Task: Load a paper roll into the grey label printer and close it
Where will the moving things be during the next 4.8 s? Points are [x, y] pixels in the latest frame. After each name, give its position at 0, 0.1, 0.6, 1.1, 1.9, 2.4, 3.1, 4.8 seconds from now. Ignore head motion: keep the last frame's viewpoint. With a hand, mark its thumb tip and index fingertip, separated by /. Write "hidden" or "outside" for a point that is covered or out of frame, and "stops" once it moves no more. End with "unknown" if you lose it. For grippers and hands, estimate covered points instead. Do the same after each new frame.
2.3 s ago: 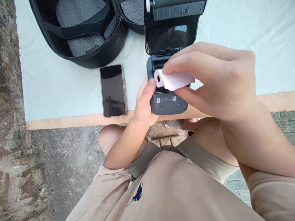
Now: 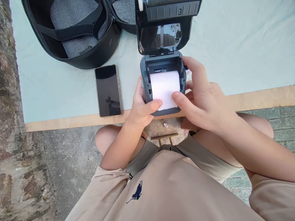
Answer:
grey label printer: [164, 83] [164, 83] [166, 83] [173, 85] [168, 85] [164, 87] [168, 86] [170, 87]
thick white paper roll with narrow core: [165, 82] [165, 82] [168, 84] [172, 86] [170, 101] [162, 111] [166, 110] [171, 83]
left hand: [164, 97]/[155, 74] [164, 97]/[156, 74] [163, 97]/[154, 72] [168, 104]/[160, 73] [160, 96]/[156, 72] [146, 89]/[161, 81] [158, 90]/[162, 76] [150, 78]/[164, 80]
right hand: [172, 98]/[178, 62] [172, 99]/[177, 61] [177, 95]/[185, 58] [211, 47]/outside [179, 86]/[171, 82] [216, 54]/[207, 44] [173, 95]/[174, 59] [185, 75]/[181, 70]

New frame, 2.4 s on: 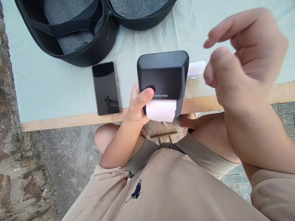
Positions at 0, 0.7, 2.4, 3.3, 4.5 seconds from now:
grey label printer: [162, 83] [167, 82] [169, 83] [164, 84] [166, 82]
thick white paper roll with narrow core: [161, 108] [165, 106] [170, 79] [262, 24] [228, 48]
left hand: [144, 86]/[160, 77] [156, 86]/[161, 71] [148, 73]/[163, 76] [145, 74]/[162, 74] [145, 71]/[162, 75]
right hand: [216, 47]/[207, 37] [172, 91]/[172, 54] [184, 71]/[180, 65] [265, 18]/[229, 17] [216, 60]/[222, 39]

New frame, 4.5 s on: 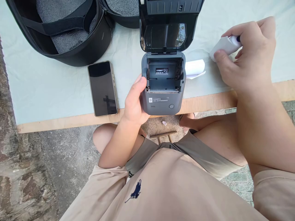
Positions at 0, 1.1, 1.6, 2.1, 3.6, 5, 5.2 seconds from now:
thick white paper roll with narrow core: [227, 47] hidden hidden hidden [240, 41] stops
thin white paper roll with wide black core: [195, 68] [220, 51] [221, 47] hidden [163, 82] [167, 84] [167, 83]
left hand: [141, 71]/[159, 75] [140, 75]/[158, 72] [141, 73]/[159, 72] [143, 74]/[159, 74] [160, 89]/[157, 73] [168, 98]/[159, 74] [168, 98]/[158, 73]
right hand: [214, 59]/[220, 37] [203, 70]/[202, 50] [214, 45]/[243, 24] unknown

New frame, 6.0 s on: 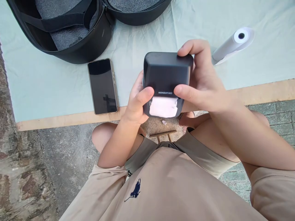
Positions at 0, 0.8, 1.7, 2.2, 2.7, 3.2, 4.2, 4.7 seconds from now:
grey label printer: [167, 82] [165, 81] [168, 80] [167, 83] [163, 81] stops
thick white paper roll with narrow core: [232, 45] [232, 45] [232, 45] [232, 45] [232, 45] [232, 45] [232, 45] [239, 39]
thin white paper roll with wide black core: [164, 106] [164, 102] [168, 78] [169, 79] [224, 36] [204, 66] [193, 65] [193, 65]
left hand: [150, 86]/[160, 69] [135, 68]/[161, 71] [142, 72]/[161, 75] [151, 73]/[163, 73] [137, 73]/[157, 72] [136, 68]/[159, 70] [139, 67]/[161, 70] [136, 69]/[160, 66]
right hand: [173, 93]/[177, 60] [178, 80]/[172, 48] unknown

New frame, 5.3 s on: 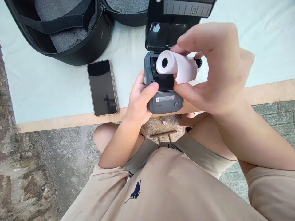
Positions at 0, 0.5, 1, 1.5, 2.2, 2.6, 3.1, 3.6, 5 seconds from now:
thick white paper roll with narrow core: hidden [163, 70] [165, 75] [152, 80] [157, 79] [157, 81] [160, 82] [165, 83] [163, 107]
left hand: [157, 79]/[157, 69] [160, 79]/[159, 69] [159, 79]/[159, 70] [150, 77]/[154, 71] [157, 85]/[154, 72] [157, 80]/[154, 72] [162, 82]/[157, 72] [164, 84]/[159, 75] [144, 68]/[163, 66]
right hand: [180, 78]/[172, 47] [182, 78]/[174, 62] [180, 72]/[172, 72] [168, 93]/[162, 94] [170, 91]/[168, 72] [171, 97]/[166, 78] [173, 90]/[169, 74] unknown

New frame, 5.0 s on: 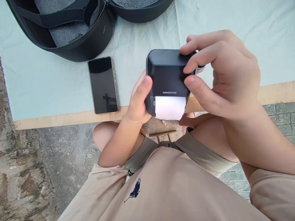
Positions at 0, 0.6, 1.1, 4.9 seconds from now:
thick white paper roll with narrow core: [170, 106] [166, 104] [171, 77] hidden
left hand: [148, 65]/[168, 63] [140, 62]/[162, 67] [152, 73]/[166, 72] [161, 75]/[166, 71]
right hand: [186, 84]/[185, 78] [174, 99]/[177, 73] [207, 45]/[203, 52] unknown

